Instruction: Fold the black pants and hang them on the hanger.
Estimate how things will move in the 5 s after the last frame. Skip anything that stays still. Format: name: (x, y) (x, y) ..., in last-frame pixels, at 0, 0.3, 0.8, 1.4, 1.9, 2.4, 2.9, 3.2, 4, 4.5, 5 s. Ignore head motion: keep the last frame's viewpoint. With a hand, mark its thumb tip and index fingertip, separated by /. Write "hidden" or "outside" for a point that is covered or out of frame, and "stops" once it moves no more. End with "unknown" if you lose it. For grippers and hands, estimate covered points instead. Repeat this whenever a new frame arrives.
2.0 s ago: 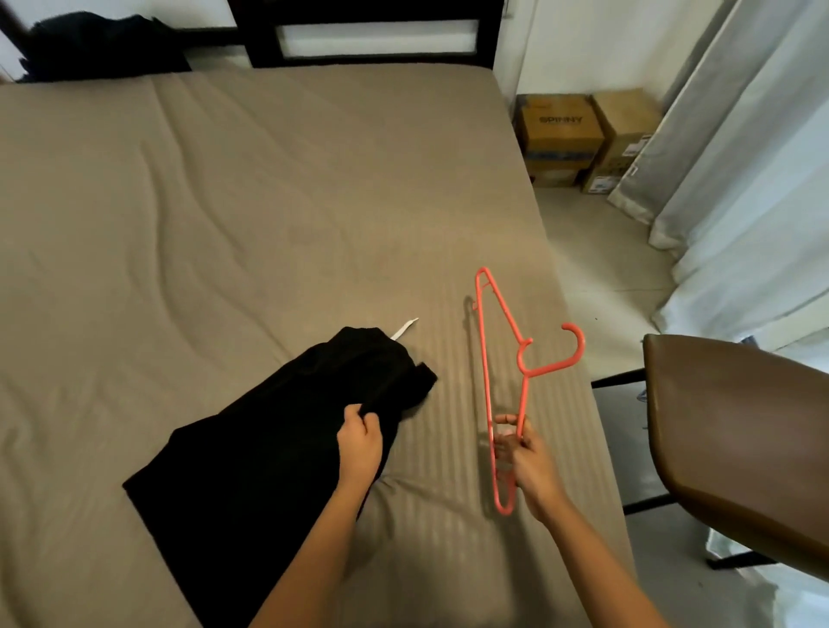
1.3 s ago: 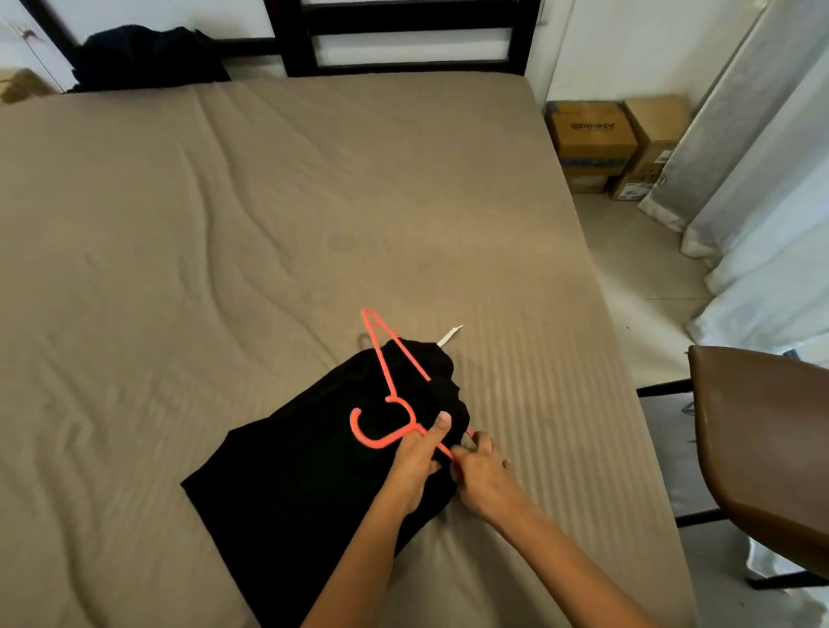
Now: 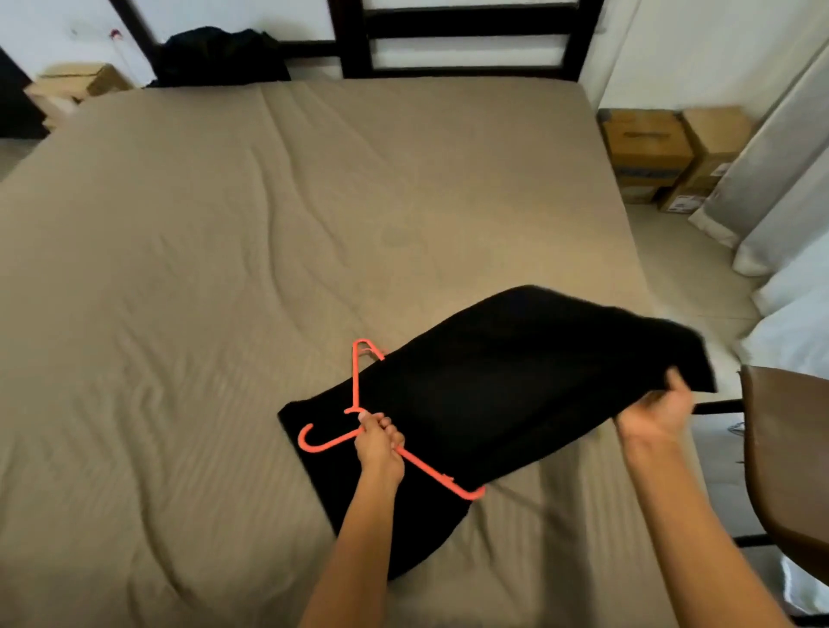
black pants: (473, 395) (464, 423) (463, 426) (459, 421) (463, 392) (591, 328) (724, 297) (770, 292) outside outside hidden
coral plastic hanger: (382, 425) (391, 437) (375, 451) (365, 418) (471, 287) (619, 166) outside hidden hidden hidden hidden
left hand: (366, 409)/(387, 416) (396, 424)/(405, 425) (374, 447)/(387, 445) (391, 431)/(391, 425) (406, 309)/(375, 271) (585, 112)/(578, 137) outside unknown
right hand: (680, 369)/(657, 342) (520, 408)/(546, 381) (476, 468)/(469, 444) (390, 520)/(392, 469) (555, 368)/(536, 371) (777, 310)/(734, 295) outside unknown

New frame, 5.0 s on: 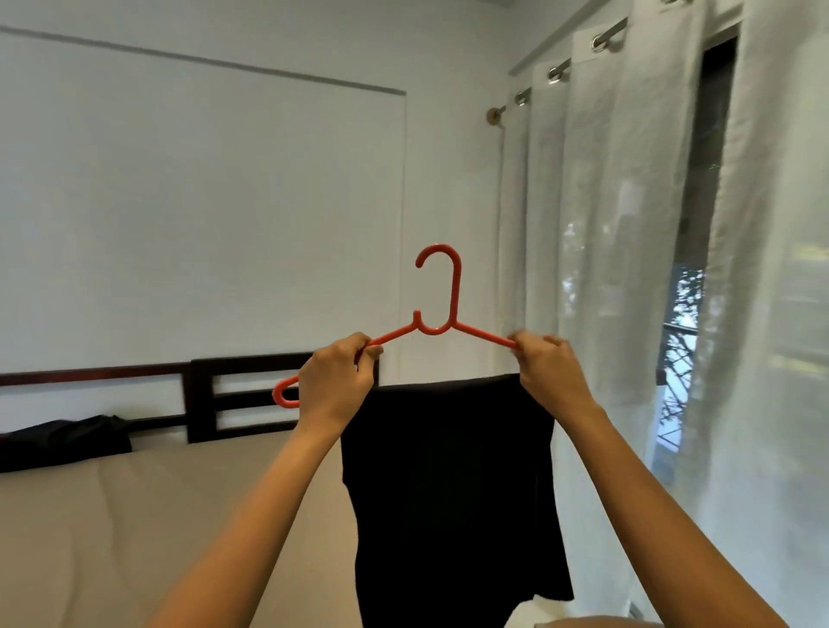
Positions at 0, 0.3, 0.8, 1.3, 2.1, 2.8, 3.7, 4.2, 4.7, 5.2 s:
black pants: (453, 492) (491, 462) outside hidden hidden hidden hidden hidden hidden hidden
coral plastic hanger: (437, 333) (474, 310) outside hidden hidden hidden hidden hidden hidden hidden
left hand: (378, 345)/(374, 347) (423, 318)/(418, 322) (786, 362)/(783, 360) unknown
right hand: (520, 351)/(512, 332) (578, 350)/(571, 337) outside unknown

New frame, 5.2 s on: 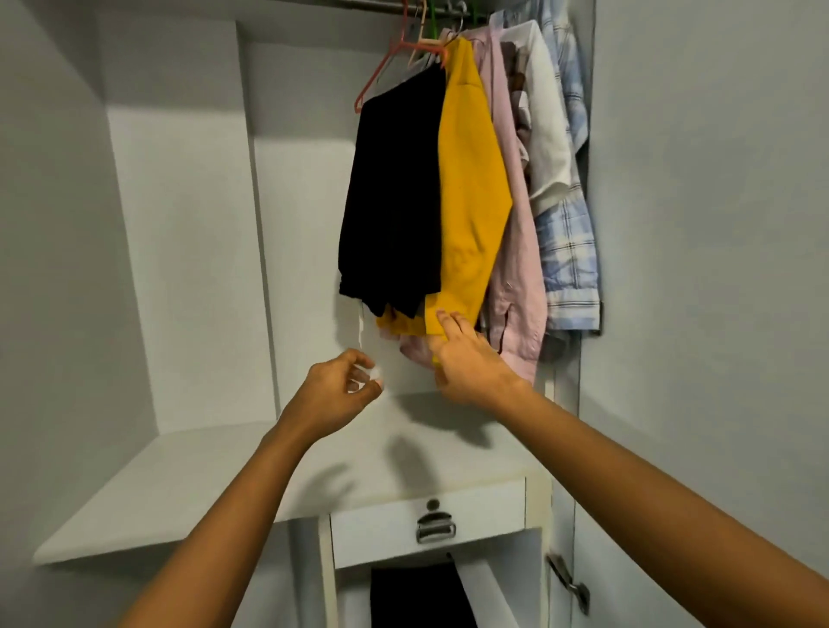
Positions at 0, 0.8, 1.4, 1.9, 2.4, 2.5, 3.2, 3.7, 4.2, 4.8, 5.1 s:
wood-grain wardrobe door with keyhole: (712, 311) (712, 311) (804, 441) (477, 543) (392, 552) (378, 553) (445, 384) (478, 357) (464, 350) (447, 341) (441, 351)
wood-grain wardrobe door without keyhole: hidden hidden hidden hidden hidden hidden hidden (21, 443) (93, 393) (117, 368) (126, 396)
left hand: (380, 377)/(374, 364) outside outside outside unknown
right hand: (437, 365)/(428, 330) outside outside (451, 590)/(428, 554) unknown

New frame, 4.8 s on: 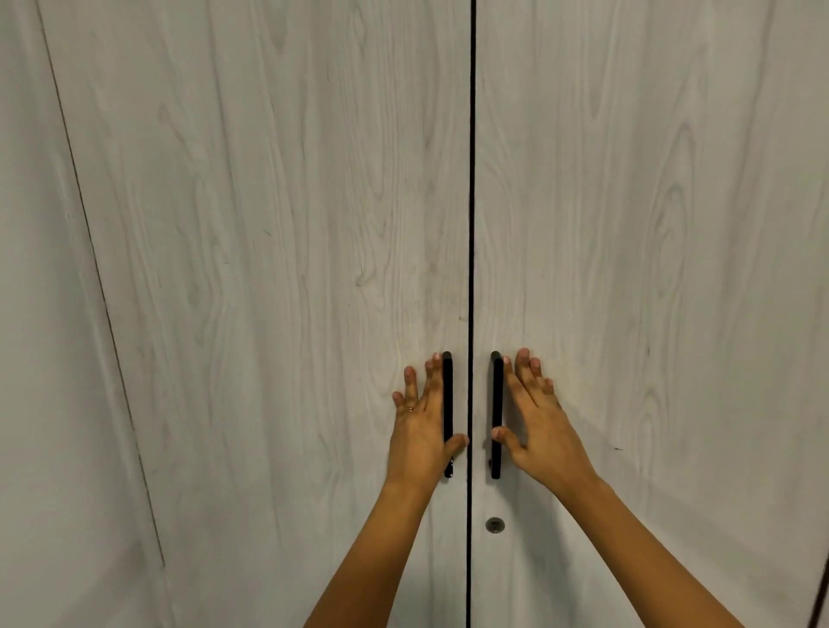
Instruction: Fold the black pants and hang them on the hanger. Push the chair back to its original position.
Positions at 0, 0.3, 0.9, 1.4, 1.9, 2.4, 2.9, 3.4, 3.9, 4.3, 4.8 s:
wood-grain wardrobe door with keyhole: (648, 311) (637, 324) (530, 557) hidden hidden hidden hidden hidden hidden hidden hidden
wood-grain wardrobe door without keyhole: (285, 311) (292, 341) (308, 370) hidden hidden hidden hidden hidden hidden hidden hidden
left hand: (464, 430)/(431, 360) (464, 435)/(432, 361) outside unknown
right hand: (492, 425)/(512, 357) (493, 426)/(513, 358) outside/(315, 556) unknown

